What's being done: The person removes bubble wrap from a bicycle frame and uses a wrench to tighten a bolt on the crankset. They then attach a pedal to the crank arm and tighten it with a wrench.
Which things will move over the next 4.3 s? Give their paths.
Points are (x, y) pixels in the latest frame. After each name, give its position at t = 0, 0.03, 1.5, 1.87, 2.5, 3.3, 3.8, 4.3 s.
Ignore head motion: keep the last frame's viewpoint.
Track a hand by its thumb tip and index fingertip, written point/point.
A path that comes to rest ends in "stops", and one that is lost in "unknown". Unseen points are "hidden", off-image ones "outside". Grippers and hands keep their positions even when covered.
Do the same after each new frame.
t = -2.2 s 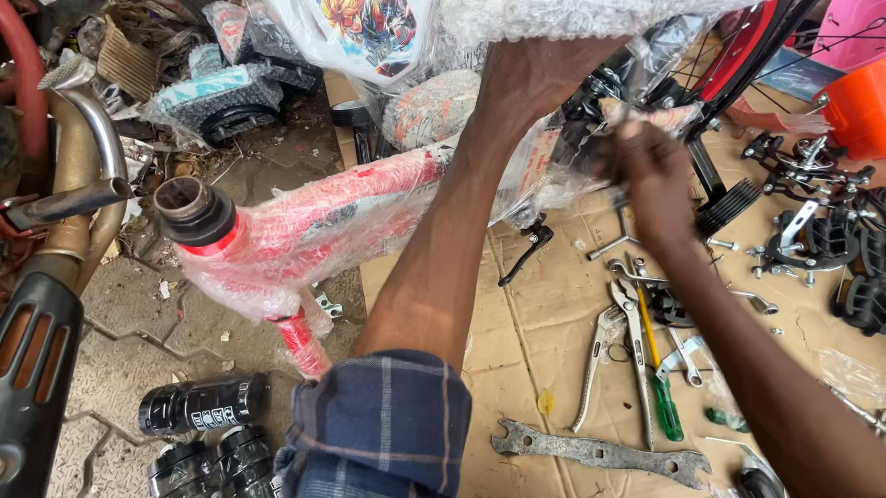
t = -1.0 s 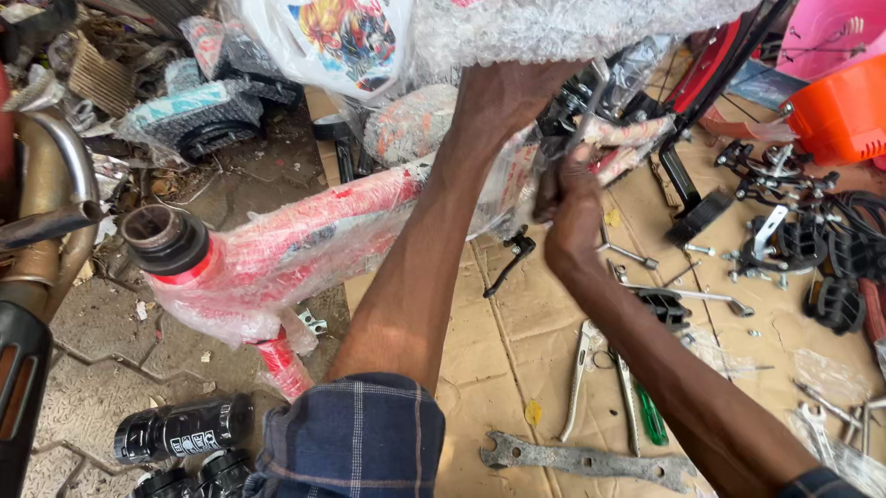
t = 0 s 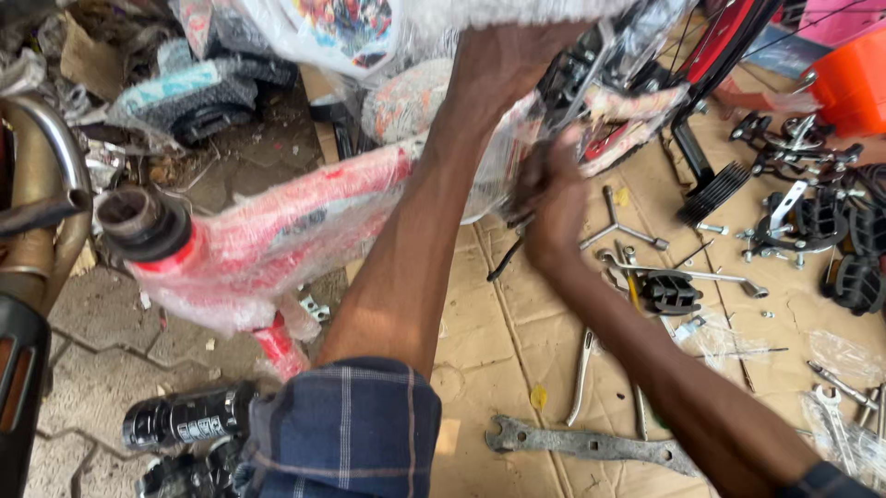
silver offset ring wrench: (570, 111) (560, 113) (615, 112) (588, 108) (594, 111) (535, 133) (605, 122) (539, 117)
right hand: (572, 115)/(542, 172) (561, 118)/(532, 171) (620, 118)/(595, 174) (598, 123)/(562, 165) (594, 138)/(564, 186) (532, 148)/(496, 195) (627, 124)/(592, 141) (543, 142)/(510, 190)

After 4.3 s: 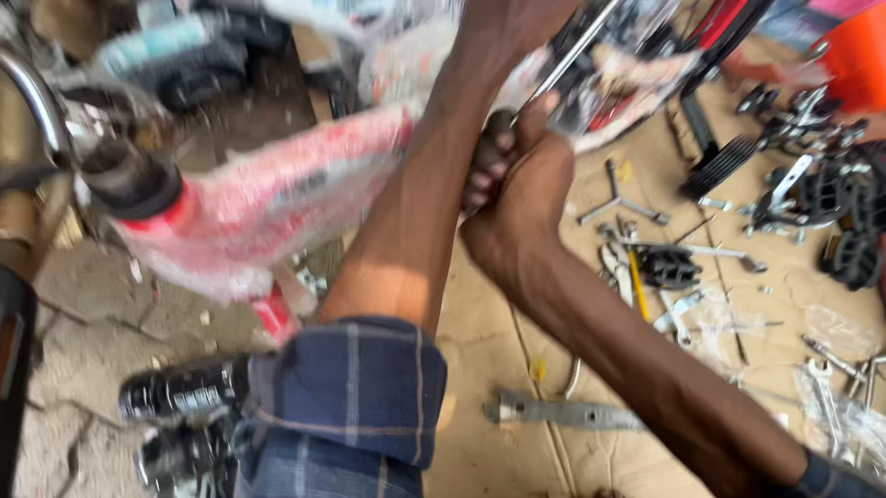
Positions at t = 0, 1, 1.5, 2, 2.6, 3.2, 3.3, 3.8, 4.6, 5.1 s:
silver offset ring wrench: (551, 83) (599, 86) (546, 74) (627, 64) (611, 61) (610, 63) (591, 58) (600, 68) (597, 81) (626, 76)
left hand: (563, 5)/outside (581, 18)/outside outside outside (590, 26)/(604, 10) (667, 443)/(663, 402) (673, 457)/(667, 415) (570, 349)/(547, 309) (590, 18)/outside (583, 7)/outside
right hand: (554, 111)/(518, 162) (591, 95)/(563, 146) (540, 90)/(499, 155) (636, 81)/(599, 137) (614, 87)/(588, 136) (604, 85)/(580, 128) (601, 89)/(579, 132) (608, 90)/(574, 124) (591, 87)/(563, 143) (619, 90)/(598, 150)

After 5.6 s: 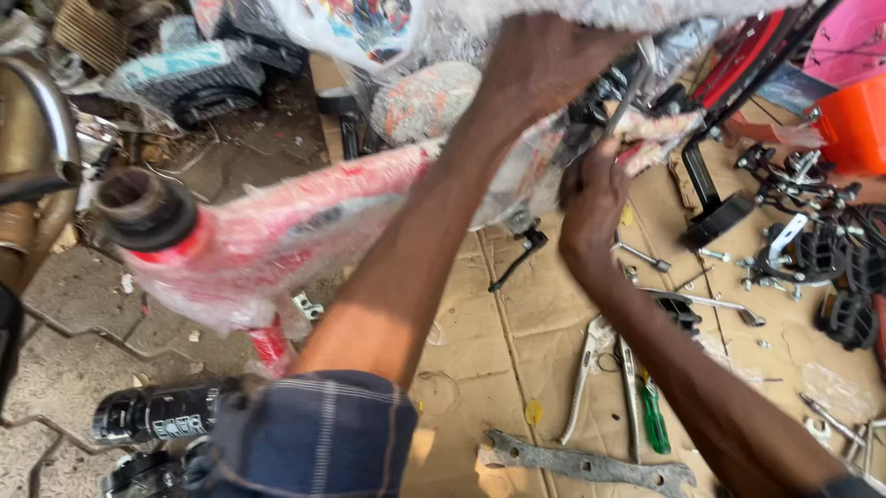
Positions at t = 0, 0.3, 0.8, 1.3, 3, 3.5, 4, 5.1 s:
silver offset ring wrench: (613, 122) (576, 127) (617, 126) (585, 140) (572, 110) (575, 252) (508, 299) (508, 299)
silver slip-joint pliers: (606, 362) (606, 362) (606, 362) (606, 362) (606, 362) (606, 362) (611, 328) (648, 320)
black crank arm: (516, 260) (516, 260) (516, 260) (516, 260) (516, 260) (516, 260) hidden (526, 237)
left hand: (597, 58)/(619, 42) (615, 60)/(624, 37) (649, 36)/(613, 8) unknown
right hand: (614, 122)/(578, 175) (581, 155)/(549, 208) (621, 139)/(576, 176) (583, 148)/(568, 182) (585, 113)/(544, 169) (556, 257)/(543, 290) (603, 328)/(612, 316) (670, 344)/(654, 321)

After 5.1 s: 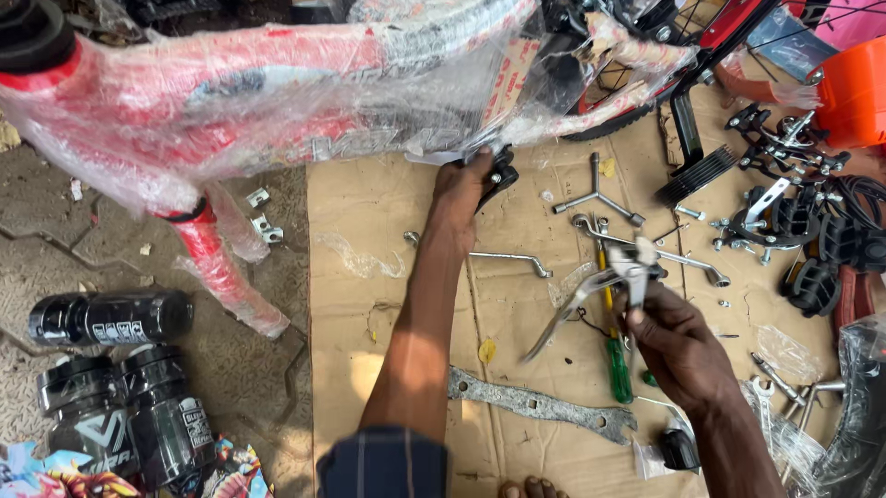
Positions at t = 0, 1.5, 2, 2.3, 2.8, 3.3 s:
silver slip-joint pliers: (609, 288) (576, 170) (546, 153) (533, 157) (534, 160) (541, 159)
left hand: (490, 155)/(495, 151) (475, 208)/(472, 172) (488, 33)/(434, 41) (499, 36)/(430, 32) (496, 35)/(424, 21) (498, 46)/(423, 13)
right hand: (629, 315)/(616, 290) (600, 199)/(595, 200) (600, 144)/(605, 142) (566, 141)/(569, 130) (585, 156)/(613, 150) (576, 185)/(597, 148)

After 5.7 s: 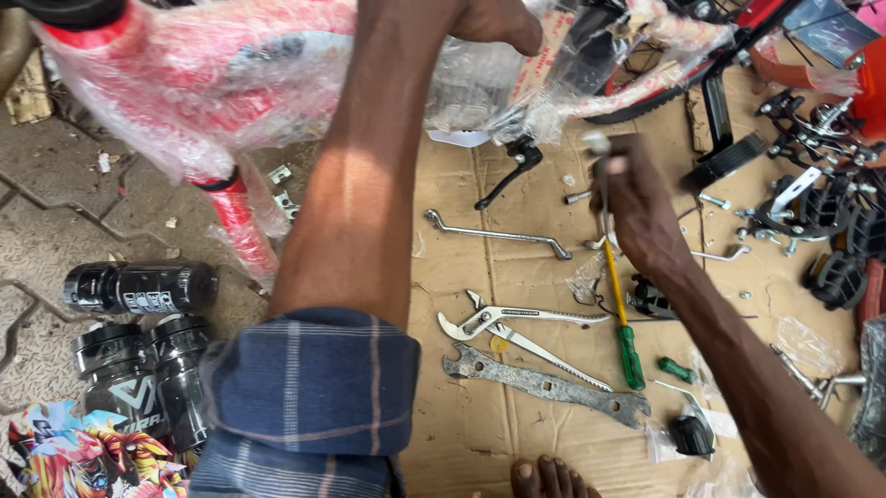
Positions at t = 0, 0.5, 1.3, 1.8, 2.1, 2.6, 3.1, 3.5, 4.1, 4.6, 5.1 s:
silver combination spanner: (604, 194) (537, 151) (543, 157) (525, 203) (525, 189) (527, 285) (487, 330) stops
black bicycle pedal: (651, 297) (651, 297) (651, 297) (651, 297) (651, 297) (651, 297) (651, 294) (654, 282) (597, 205) (587, 182) (549, 206)
black crank arm: (507, 178) (507, 178) (507, 178) (507, 178) (507, 178) (507, 178) (507, 178) (516, 164) (512, 148) (523, 151) (520, 153)
left hand: (525, 47)/(491, 21) (506, 40)/(483, 42) (511, 44)/(485, 31) (498, 35)/(473, 37) (494, 44)/(469, 43) (506, 45)/(473, 33) (550, 5)/outside (518, 167)/(509, 180) (530, 148)/(516, 152) (495, 152)/(509, 155) (548, 199)/(505, 144)
right hand: (604, 166)/(591, 165) (530, 147)/(534, 149) (524, 160)/(550, 182) (514, 168)/(515, 204) (516, 166)/(510, 201) (498, 255)/(500, 264) (622, 332)/(619, 253) (622, 315)/(631, 271) (601, 186)/(584, 173) (601, 181)/(600, 152) (546, 219)/(546, 193)

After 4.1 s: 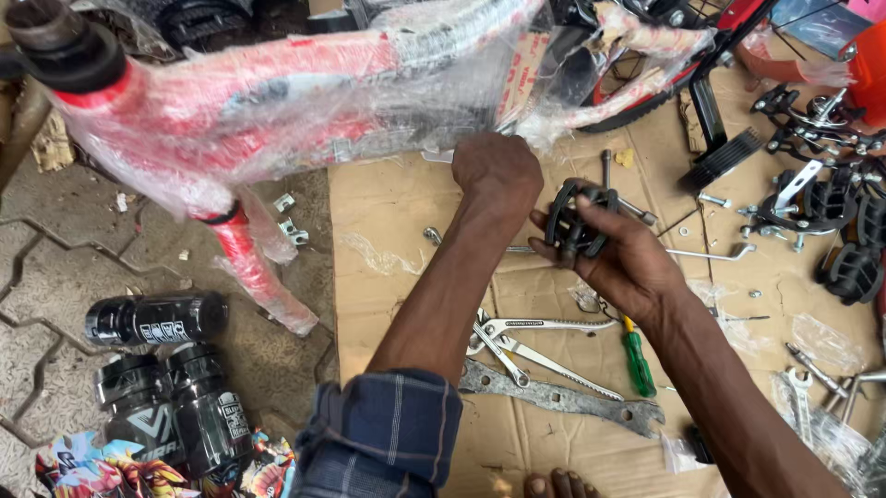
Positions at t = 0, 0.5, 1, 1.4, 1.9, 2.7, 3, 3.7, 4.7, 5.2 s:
black bicycle pedal: (580, 220) (568, 198) (532, 224) (508, 222) (501, 225) (495, 221) (500, 219) (501, 220) (493, 224) (495, 224)
left hand: (519, 165)/(505, 170) (479, 173)/(496, 174) (532, 216)/(488, 165) (481, 196)/(481, 177) (478, 185)/(479, 182) (484, 184)/(489, 180) (481, 187)/(489, 181) (482, 185)/(483, 179) (477, 193)/(483, 187) (484, 189)/(485, 185)
right hand: (586, 200)/(570, 188) (585, 196)/(584, 167) (535, 235)/(534, 209) (513, 232)/(513, 223) (506, 227)/(508, 218) (501, 229)/(514, 209) (501, 228)/(510, 206) (505, 228)/(516, 205) (498, 226)/(513, 210) (498, 224)/(512, 211)

